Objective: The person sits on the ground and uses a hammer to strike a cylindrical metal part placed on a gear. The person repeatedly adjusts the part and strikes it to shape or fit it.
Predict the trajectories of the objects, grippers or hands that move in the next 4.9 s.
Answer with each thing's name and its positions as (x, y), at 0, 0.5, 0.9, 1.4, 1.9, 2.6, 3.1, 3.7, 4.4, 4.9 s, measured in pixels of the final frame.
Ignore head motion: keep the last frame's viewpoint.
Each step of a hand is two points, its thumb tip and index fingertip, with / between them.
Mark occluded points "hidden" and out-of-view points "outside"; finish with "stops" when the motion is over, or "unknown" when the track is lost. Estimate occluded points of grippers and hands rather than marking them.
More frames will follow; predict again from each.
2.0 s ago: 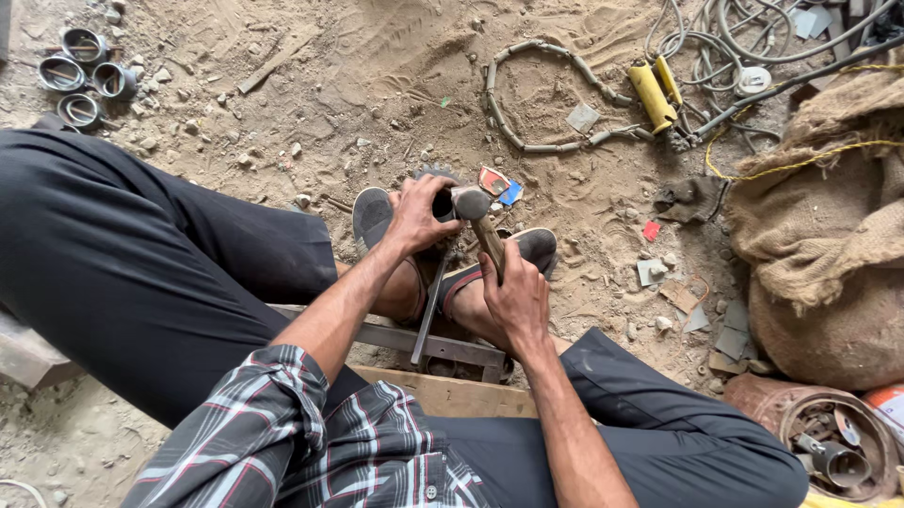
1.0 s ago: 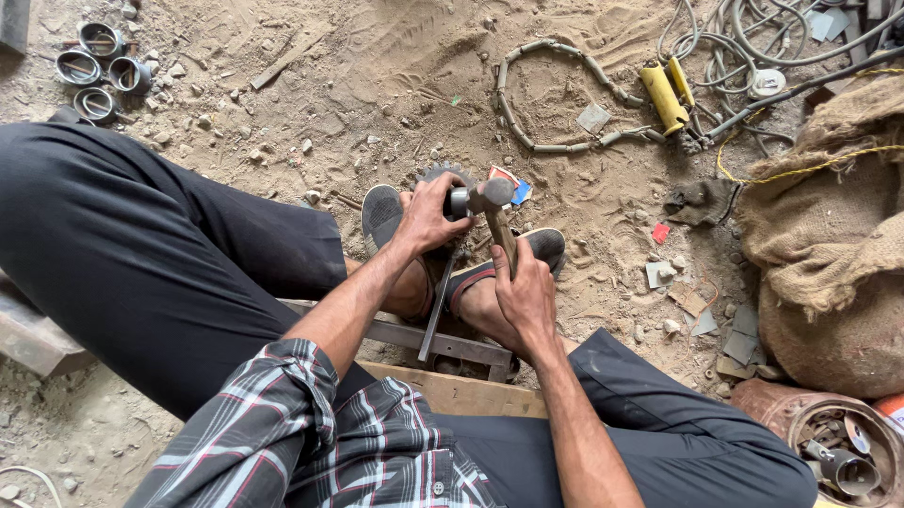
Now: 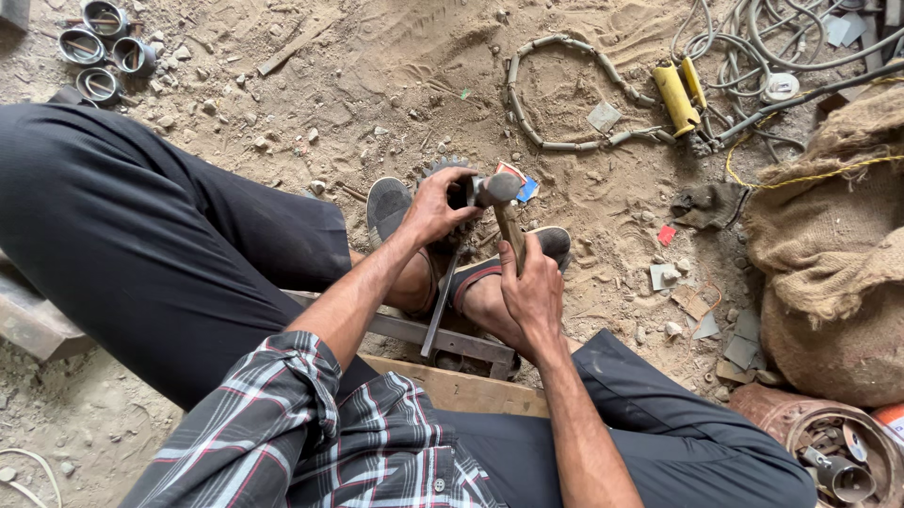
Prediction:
left hand: (482, 215)/(476, 172) (477, 221)/(476, 178) (473, 220)/(475, 177) (478, 226)/(477, 177) (480, 221)/(475, 178) (475, 222)/(474, 178) (474, 224)/(472, 175) (470, 221)/(470, 178) stops

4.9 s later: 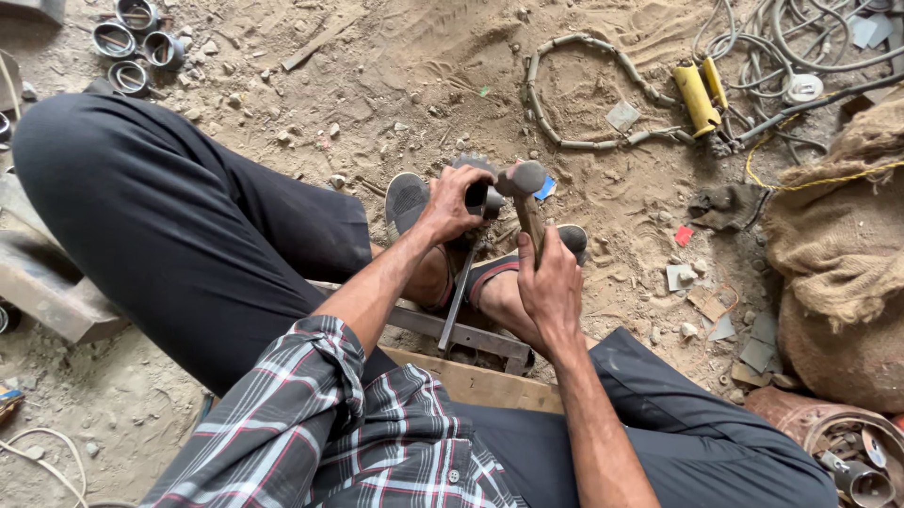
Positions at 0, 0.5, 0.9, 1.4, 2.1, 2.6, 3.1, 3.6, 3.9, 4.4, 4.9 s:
wooden-handled hammer: (527, 206) (523, 203) (543, 200) (520, 225) stops
wide steel ring: (483, 199) (484, 202) (475, 164) (528, 136) (524, 135) (510, 143) (510, 154) (519, 156) (507, 157) stops
left hand: (486, 225)/(490, 182) (481, 225)/(486, 182) (492, 185)/(489, 142) (538, 167)/(529, 111) (529, 163)/(523, 113) (538, 165)/(519, 121) (537, 168)/(533, 132) (551, 163)/(547, 136) (537, 173)/(516, 142) (528, 185)/(524, 152) (534, 179)/(525, 137)
right hand: (519, 233)/(535, 245) (516, 232)/(533, 245) (540, 232)/(540, 249) (522, 250)/(536, 256) (524, 252)/(539, 263) (524, 252)/(537, 262) (523, 251)/(538, 262) (525, 255)/(540, 264) (519, 250)/(533, 256) (520, 248)/(541, 253) (523, 251)/(542, 254)

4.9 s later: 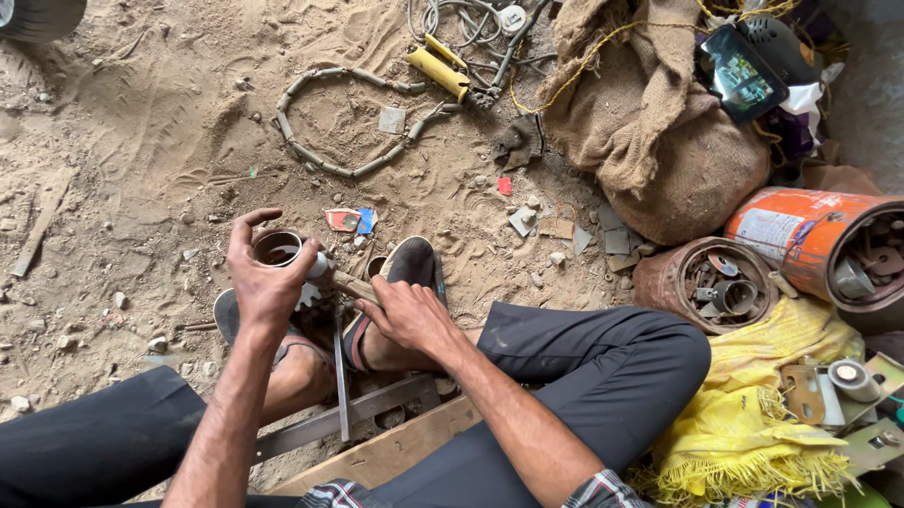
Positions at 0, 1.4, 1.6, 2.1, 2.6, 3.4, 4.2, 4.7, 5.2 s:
wide steel ring: (278, 250) (281, 278) (284, 261) (284, 253) (280, 269) hidden hidden hidden hidden
left hand: (315, 244)/(280, 214) (350, 259)/(295, 223) (334, 235)/(283, 206) (297, 237)/(259, 225) (295, 255)/(285, 250) (291, 263)/(296, 264) stops

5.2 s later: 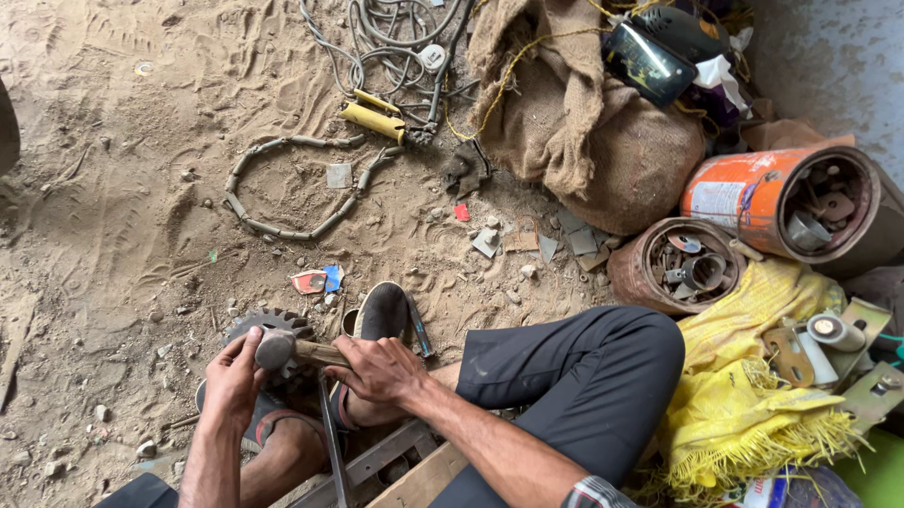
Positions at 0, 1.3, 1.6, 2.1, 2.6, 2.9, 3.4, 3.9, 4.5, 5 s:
wooden-handled hammer: (304, 351) (327, 336) (312, 339) (319, 325) (392, 278) (389, 279) (384, 280) (377, 285) (349, 322) (340, 298)
wide steel ring: hidden (282, 328) (148, 417) outside stops
short steel sleeve with a side hole: (350, 322) (350, 322) (350, 322) (350, 322) (336, 307) (327, 297) (311, 280) (163, 307) (225, 353) (230, 354)
left hand: (254, 331)/(260, 331) (221, 342)/(263, 300) (190, 392)/(196, 358) (271, 412)/(277, 376) (334, 339)/(346, 311) (340, 340)/(349, 312) (314, 297)/(297, 281) (159, 312)/(159, 314) (212, 358)/(221, 350) (217, 360)/(223, 343)
right hand: (326, 372)/(347, 351) (333, 352)/(344, 328) (333, 358)/(353, 340) (336, 342)/(355, 336) (398, 301)/(416, 297) (400, 300)/(418, 304) (394, 299)/(412, 305) (388, 311)/(405, 313) (367, 324)/(385, 326) (411, 343)/(422, 318)

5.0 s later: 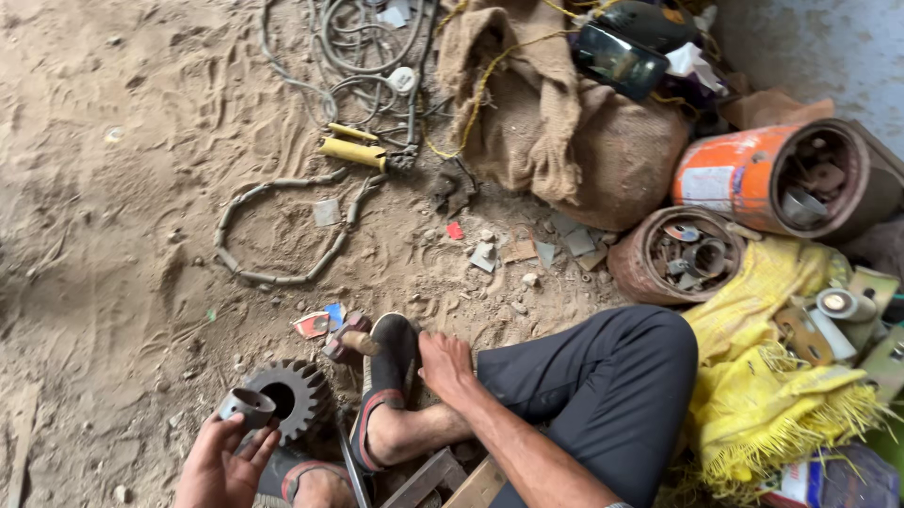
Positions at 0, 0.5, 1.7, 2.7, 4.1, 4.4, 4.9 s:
short steel sleeve with a side hole: (246, 411) (245, 403) (223, 409) (234, 408) (206, 405) (211, 398) (214, 399)
flat metal file: hidden hidden (401, 329) (388, 351) hidden hidden (278, 421)
left hand: (233, 420)/(237, 401) (232, 411)/(236, 398) (231, 411)/(232, 392) (228, 416)/(232, 403) (207, 435)/(196, 370) (231, 422)/(201, 376) (225, 410)/(206, 383)
right hand: (423, 369)/(430, 342) (433, 364)/(430, 360) (417, 351)/(419, 353) (390, 331)/(392, 320) (328, 383)/(314, 366) (315, 386)/(301, 367) (303, 430)/(294, 411)

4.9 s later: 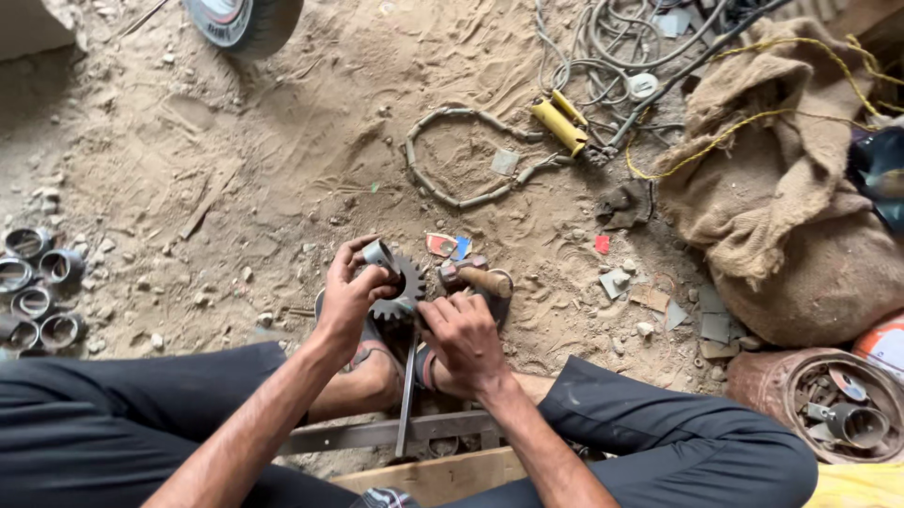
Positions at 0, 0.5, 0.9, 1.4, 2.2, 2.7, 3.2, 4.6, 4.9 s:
short steel sleeve with a side hole: (379, 257) (383, 297) (402, 293) (397, 290) (405, 283) (400, 295) (402, 298) (397, 286) (393, 289)
flat metal file: (408, 306) (439, 297) (434, 293) (434, 307) (430, 296) (425, 300) (429, 304) (424, 294) (426, 295)
left hand: (380, 271)/(373, 240) (392, 308)/(379, 270) (408, 318)/(405, 273) (405, 309)/(395, 269) (408, 304)/(398, 268) (404, 312)/(401, 278) (407, 316)/(394, 279) (406, 309)/(395, 270) (402, 310)/(393, 272)
right hand: (421, 327)/(424, 308) (441, 318)/(446, 297) (444, 316)/(438, 294) (457, 331)/(439, 302) (451, 313)/(430, 292) (434, 320)/(431, 300) (451, 322)/(434, 295) (441, 318)/(433, 295) (443, 317)/(436, 294)

